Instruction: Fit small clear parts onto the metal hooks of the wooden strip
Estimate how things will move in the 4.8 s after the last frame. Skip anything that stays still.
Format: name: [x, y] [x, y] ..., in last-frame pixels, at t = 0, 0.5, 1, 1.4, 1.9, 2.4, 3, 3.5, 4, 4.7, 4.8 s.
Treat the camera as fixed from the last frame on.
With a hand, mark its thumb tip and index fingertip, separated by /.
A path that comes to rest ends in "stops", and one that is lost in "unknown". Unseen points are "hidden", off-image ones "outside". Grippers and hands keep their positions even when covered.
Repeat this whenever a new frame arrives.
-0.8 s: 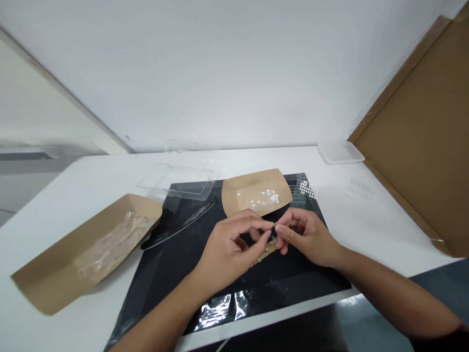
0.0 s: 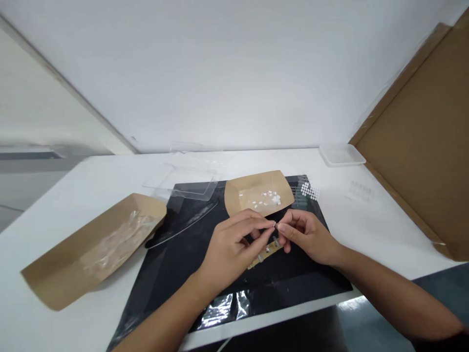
small clear plastic part: [276, 226] [277, 228] [278, 230] [279, 231] [279, 231] [278, 231] [279, 236] [278, 238] [277, 235] [277, 230] [277, 230]
left hand: [271, 230]/[277, 226] [269, 230]/[277, 230] [269, 234]/[277, 233] [270, 235]/[279, 231] [267, 236]/[277, 235] [269, 237]/[277, 234] [271, 244]/[277, 242] [273, 245]/[280, 244] [273, 241]/[279, 237] [270, 236]/[276, 235] [270, 236]/[275, 235]
right hand: [277, 227]/[281, 234] [278, 229]/[282, 235] [280, 232]/[285, 235] [279, 233]/[285, 237] [277, 236]/[280, 239] [279, 235]/[280, 237] [279, 240]/[286, 243] [278, 241]/[285, 244] [279, 237]/[281, 238] [279, 232]/[279, 234] [279, 232]/[279, 234]

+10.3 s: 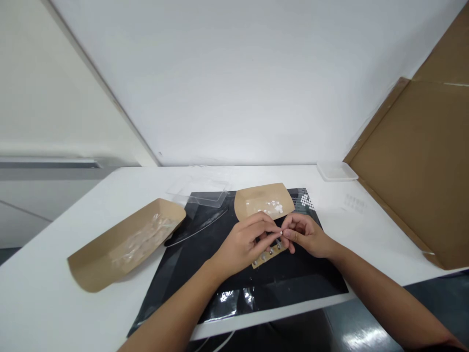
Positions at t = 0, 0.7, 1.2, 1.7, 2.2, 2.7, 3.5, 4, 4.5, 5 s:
small clear plastic part: [282, 232] [280, 229] [282, 225] [283, 220] [291, 208] [286, 218] [285, 228] [284, 228] [289, 217] [289, 214]
left hand: [277, 237]/[282, 234] [275, 234]/[281, 231] [279, 229]/[280, 228] [269, 225]/[278, 221] [253, 216]/[266, 199] [269, 227]/[277, 219] [281, 238]/[285, 231] [280, 237]/[285, 229] [265, 220]/[271, 218] [249, 209]/[255, 186]
right hand: [284, 234]/[283, 236] [281, 232]/[286, 229] [282, 231]/[282, 226] [285, 224]/[284, 219] [291, 212]/[287, 208] [283, 223]/[283, 220] [281, 236]/[285, 218] [282, 237]/[283, 219] [286, 219]/[287, 207] [288, 215]/[288, 205]

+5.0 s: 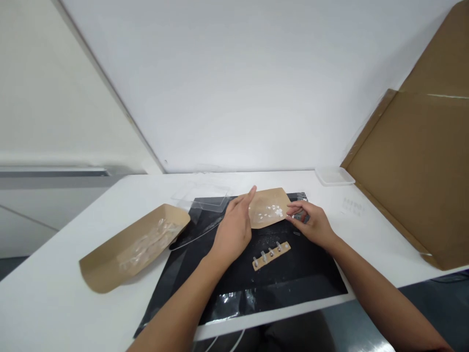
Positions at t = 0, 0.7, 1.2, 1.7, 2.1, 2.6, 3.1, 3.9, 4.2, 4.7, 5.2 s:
small clear plastic part: [289, 216] [292, 213] [290, 226] [288, 221] [285, 227] [284, 229] [281, 228] [277, 226] stops
left hand: [251, 212]/[256, 189] [259, 212]/[262, 214] [267, 225]/[269, 220] [269, 228]/[274, 222] [276, 233]/[283, 228] [280, 233]/[283, 232] [278, 233]/[281, 233] [276, 229]/[277, 231] [274, 228]/[278, 225] [273, 228]/[277, 226] [273, 230]/[275, 230]
right hand: [288, 217]/[288, 208] [290, 215]/[293, 206] [289, 233]/[289, 221] [287, 225]/[288, 214] [283, 228]/[285, 206] [281, 232]/[290, 202] [283, 231]/[290, 207] [280, 233]/[276, 225] [280, 230]/[279, 228] [281, 230]/[279, 231] [281, 233]/[279, 234]

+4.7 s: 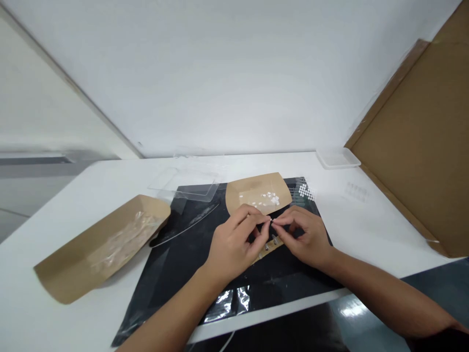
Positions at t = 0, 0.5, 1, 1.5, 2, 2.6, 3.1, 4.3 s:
left hand: [266, 224]/[270, 222] [266, 225]/[269, 226] [269, 225]/[271, 229] [269, 227]/[272, 229] [269, 229]/[272, 230] [270, 228]/[271, 232] [272, 228]/[270, 235] [277, 230]/[273, 236]
right hand: [276, 225]/[274, 227] [276, 228]/[273, 230] [276, 229]/[273, 231] [274, 232]/[274, 231] [273, 234]/[275, 231] [273, 235]/[275, 233] [271, 236]/[272, 232] [277, 227]/[270, 226]

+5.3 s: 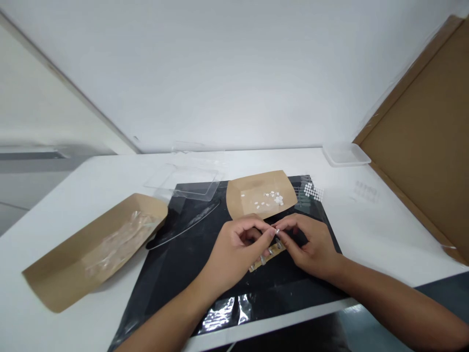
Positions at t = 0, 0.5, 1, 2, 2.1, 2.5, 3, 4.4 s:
small clear plastic part: [276, 231] [283, 223] [289, 239] [289, 238] [289, 238] [289, 239] [290, 243] [300, 226]
left hand: [278, 232]/[275, 238] [258, 216]/[259, 220] [249, 204]/[250, 205] [280, 263]/[276, 238] [279, 260]/[277, 238] [279, 255]/[276, 245] [276, 251]/[277, 240] [277, 257]/[279, 248]
right hand: [280, 233]/[277, 231] [285, 227]/[283, 225] [293, 242]/[291, 244] [290, 239]/[289, 242] [290, 240]/[289, 241] [290, 240]/[288, 242] [291, 243]/[290, 245] [307, 207]/[308, 203]

